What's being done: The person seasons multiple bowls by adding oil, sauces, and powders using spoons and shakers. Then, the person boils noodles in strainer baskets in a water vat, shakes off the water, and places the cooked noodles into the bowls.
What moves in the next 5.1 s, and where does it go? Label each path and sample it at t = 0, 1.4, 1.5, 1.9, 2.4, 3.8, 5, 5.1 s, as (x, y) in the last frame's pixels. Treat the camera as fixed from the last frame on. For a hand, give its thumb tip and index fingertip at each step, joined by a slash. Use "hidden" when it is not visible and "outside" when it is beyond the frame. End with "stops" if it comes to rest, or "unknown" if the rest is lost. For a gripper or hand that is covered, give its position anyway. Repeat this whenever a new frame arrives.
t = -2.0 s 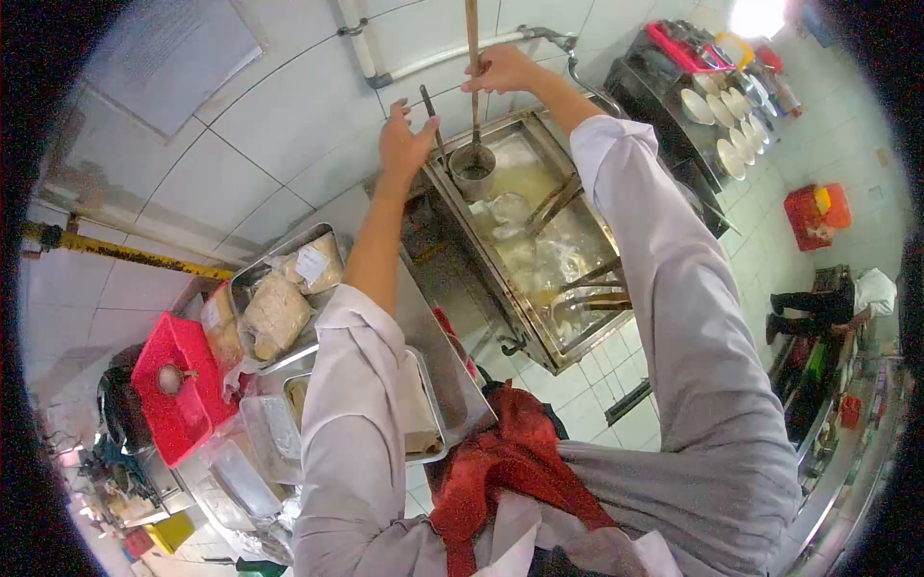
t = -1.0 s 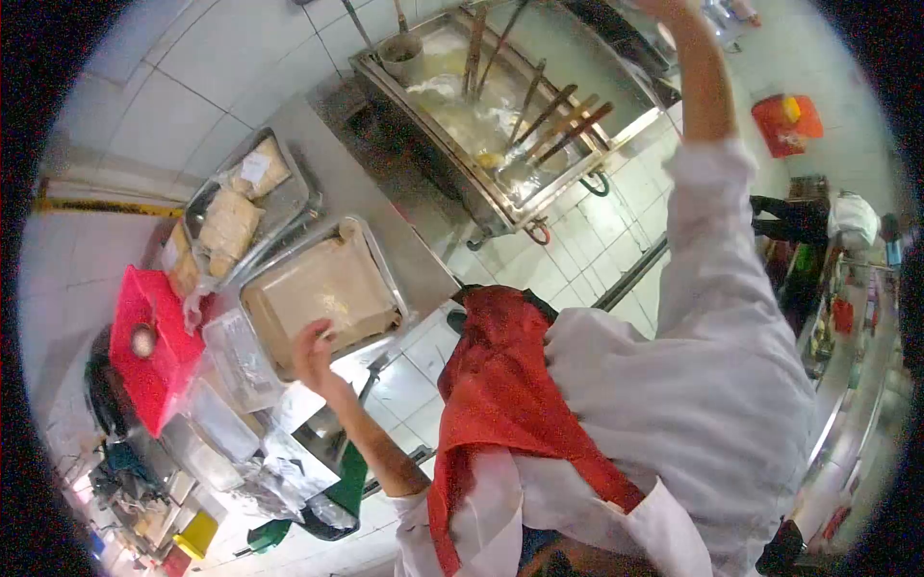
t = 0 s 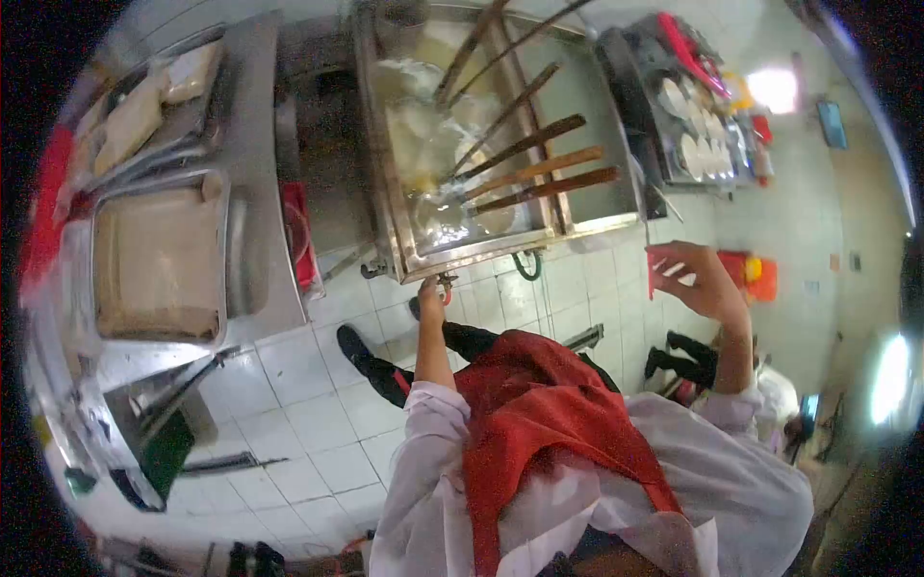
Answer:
left hand: (434, 272)/(439, 278) (495, 340)/(487, 349) (543, 348)/(531, 361) (710, 186)/(700, 174) (683, 141)/(685, 119) (749, 164)/(739, 138) outside outside
right hand: (658, 277)/(651, 248) (697, 320)/(691, 301) (699, 320)/(694, 303) (726, 299)/(722, 293) (717, 161)/(719, 149) (774, 161)/(756, 135) (461, 558)/(428, 554) (436, 559)/(405, 551)

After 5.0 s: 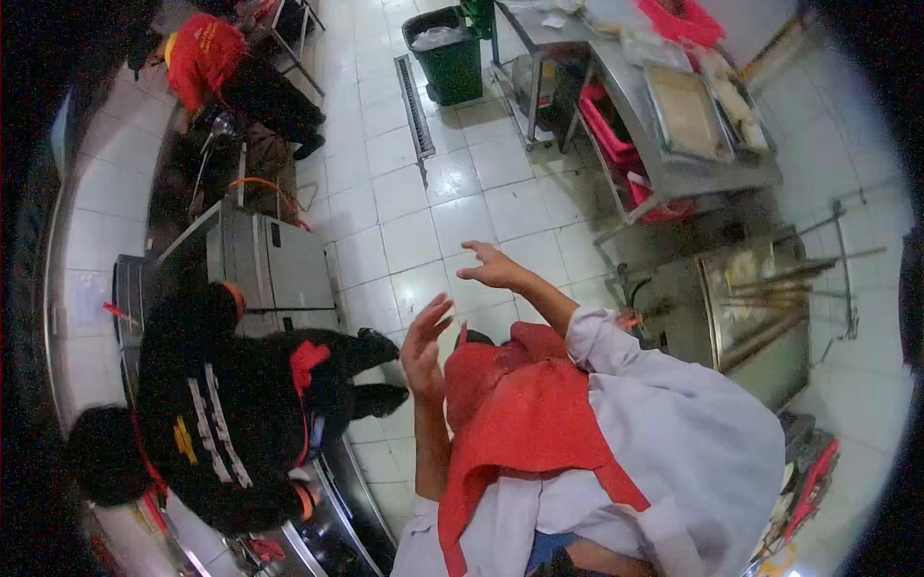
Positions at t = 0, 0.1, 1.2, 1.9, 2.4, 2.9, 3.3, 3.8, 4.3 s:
translucent plastic oil jug: hidden hidden (518, 63) (398, 101) (483, 280) (574, 500) outside outside outside
yellow jug cap: hidden hidden (538, 51) (441, 71) (464, 297) (571, 525) outside outside outside
left hand: (432, 338)/(438, 300) (399, 297)/(405, 270) (428, 122)/(426, 129) (474, 152)/(468, 162) (583, 326)/(578, 333) (608, 538)/(601, 552) outside outside outside
right hand: (461, 271)/(464, 241) (454, 248)/(459, 224) (524, 60)/(528, 65) (426, 78)/(427, 93) (469, 284)/(458, 275) (573, 514)/(562, 511) outside outside outside

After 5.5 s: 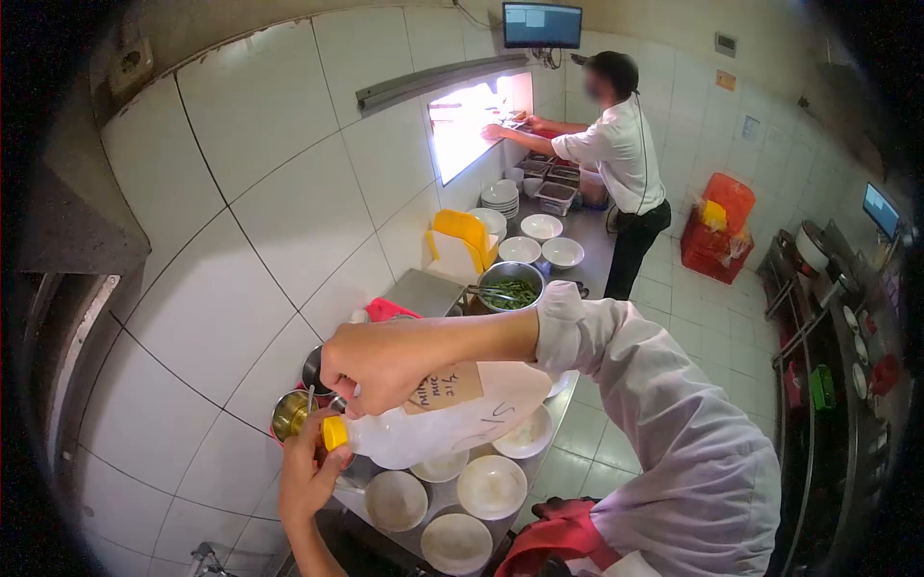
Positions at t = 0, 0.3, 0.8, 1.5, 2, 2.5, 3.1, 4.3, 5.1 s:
translucent plastic oil jug: (450, 410) (425, 418) (351, 400) (340, 379) (330, 350) (302, 344) (295, 344) hidden hidden
yellow jug cap: (335, 431) (299, 427) (374, 452) (374, 412) (365, 407) hidden hidden hidden hidden
left hand: (348, 440)/(335, 415) (308, 413)/(302, 411) (352, 433)/(373, 433) (356, 398)/(374, 395) (344, 398)/(358, 396) (337, 403)/(333, 385) (321, 401)/(330, 385) unknown
right hand: (361, 406)/(366, 391) (332, 408)/(339, 395) (276, 381)/(274, 369) (274, 397)/(274, 389) (268, 408)/(268, 405) (262, 418)/(257, 416) (254, 430)/(247, 424) unknown

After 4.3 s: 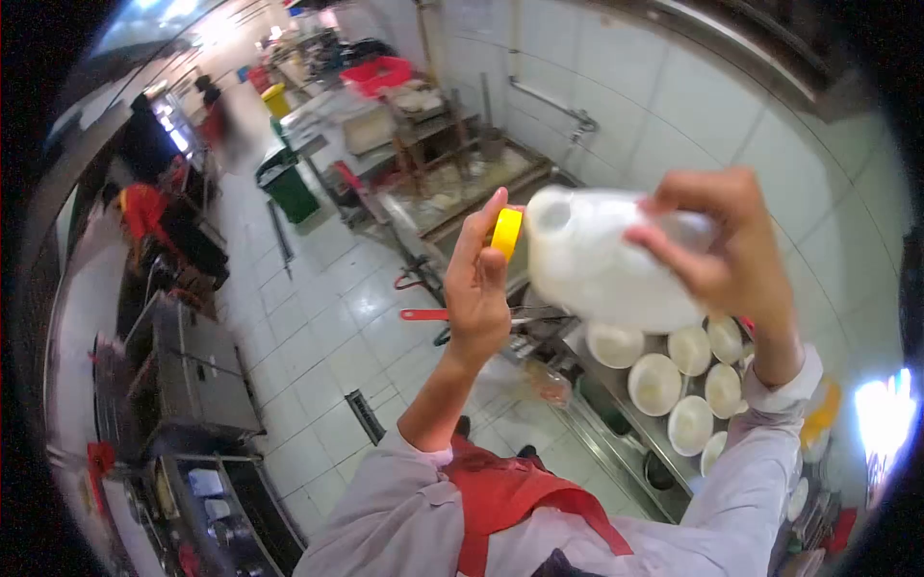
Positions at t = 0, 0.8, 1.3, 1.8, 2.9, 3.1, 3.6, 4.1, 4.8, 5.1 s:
translucent plastic oil jug: (621, 260) (205, 272) (197, 196) (186, 172) (245, 152) (263, 170) (308, 183) hidden hidden hidden
yellow jug cap: (505, 234) (196, 286) (181, 207) (172, 169) (249, 146) (274, 164) hidden hidden hidden hidden
left hand: (497, 248)/(495, 186) (189, 283)/(204, 270) (174, 208)/(182, 201) (162, 168)/(171, 157) (212, 152)/(208, 159) (216, 160)/(211, 166) (224, 170)/(217, 172) (220, 188)/(216, 191) (223, 190)/(223, 191) (235, 192)/(240, 194)
right hand: (647, 221)/(670, 210) (202, 264)/(204, 254) (195, 196)/(197, 191) (187, 167)/(190, 163) (247, 149)/(250, 151) (270, 167)/(272, 168) (307, 184)/(308, 186) (312, 192)/(313, 193) (299, 199)/(301, 199) (276, 221)/(281, 222)

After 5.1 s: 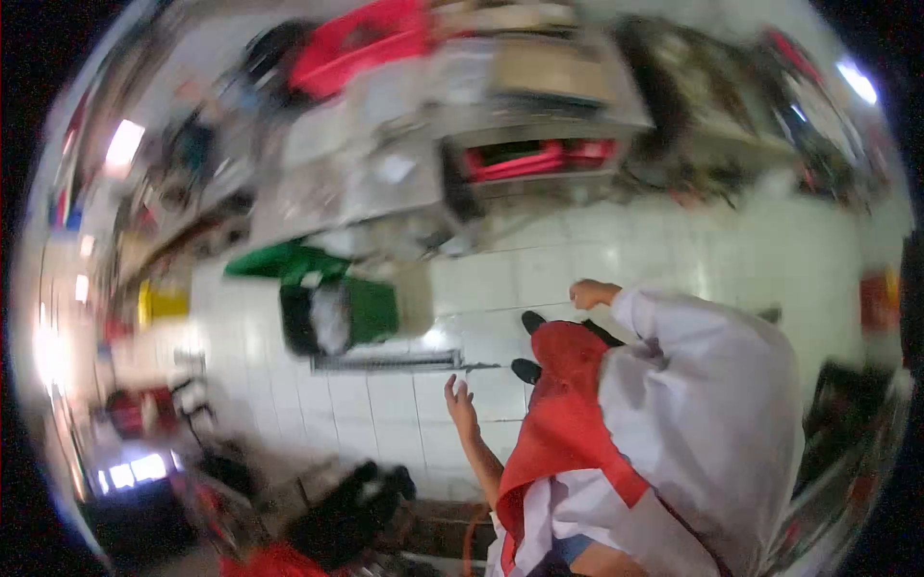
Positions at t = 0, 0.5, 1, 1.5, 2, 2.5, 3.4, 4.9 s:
bunch of wooden-handled noodle strainer baskets: hidden (719, 104) (704, 101) (731, 95) (751, 91) (747, 91) (761, 64) (748, 71)
long metal utensil with white handle: hidden hidden hidden (808, 145) (801, 139) (813, 147) (822, 150) (836, 163)
left hand: (460, 379)/(455, 372) (644, 242)/(641, 232) (741, 63)/(720, 51) (751, 63)/(745, 64) (774, 71)/(774, 81) (765, 65)/(766, 72) (774, 16)/(776, 26) (764, 19)/(749, 14)
right hand: (582, 302)/(574, 298) (742, 298)/(739, 298) (798, 209)/(795, 209) (808, 149)/(812, 156) (801, 129)/(798, 131) (816, 143)/(813, 142) (827, 150)/(821, 146) (841, 166)/(837, 164)

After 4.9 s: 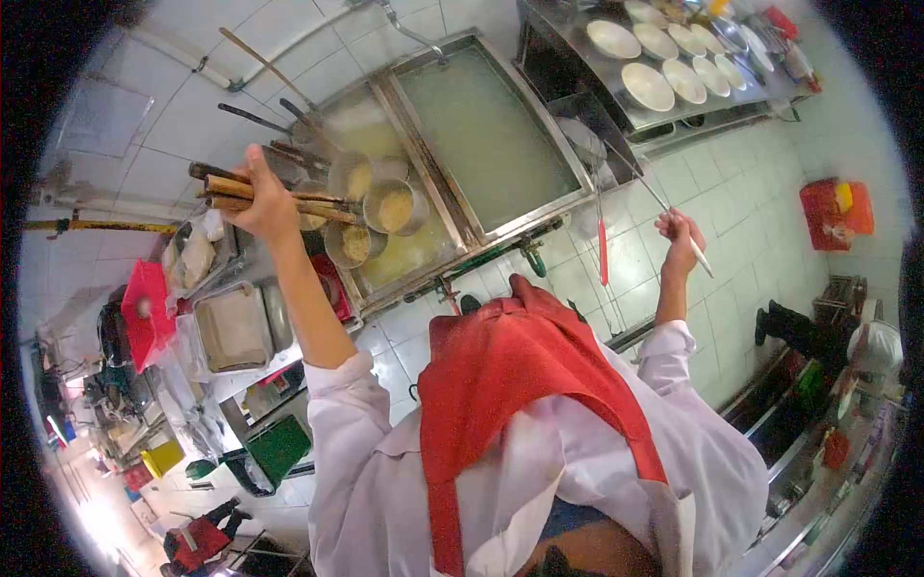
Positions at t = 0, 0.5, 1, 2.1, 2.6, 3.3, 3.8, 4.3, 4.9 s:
bunch of wooden-handled noodle strainer baskets: (361, 205) (363, 205) (349, 209) (552, 137) (562, 157) (561, 158) (552, 162) (571, 149) (559, 144)
long metal utensil with white handle: (667, 211) (665, 206) (660, 216) (607, 163) (610, 188) (616, 199) (576, 200) (582, 158) (578, 158)
left hand: (253, 145)/(237, 170) (239, 160)/(231, 175) (250, 175)/(237, 181) (519, 78)/(489, 85) (529, 107)/(518, 124) (533, 100)/(517, 114) (526, 107)/(493, 122) (574, 140)/(559, 160) (558, 147)/(542, 170)
right hand: (680, 216)/(673, 208) (675, 210)/(668, 202) (673, 232)/(665, 225) (602, 159)/(608, 158) (609, 178)/(606, 183) (607, 194)/(606, 200) (566, 193)/(563, 198) (581, 151)/(581, 151) (577, 153)/(574, 159)

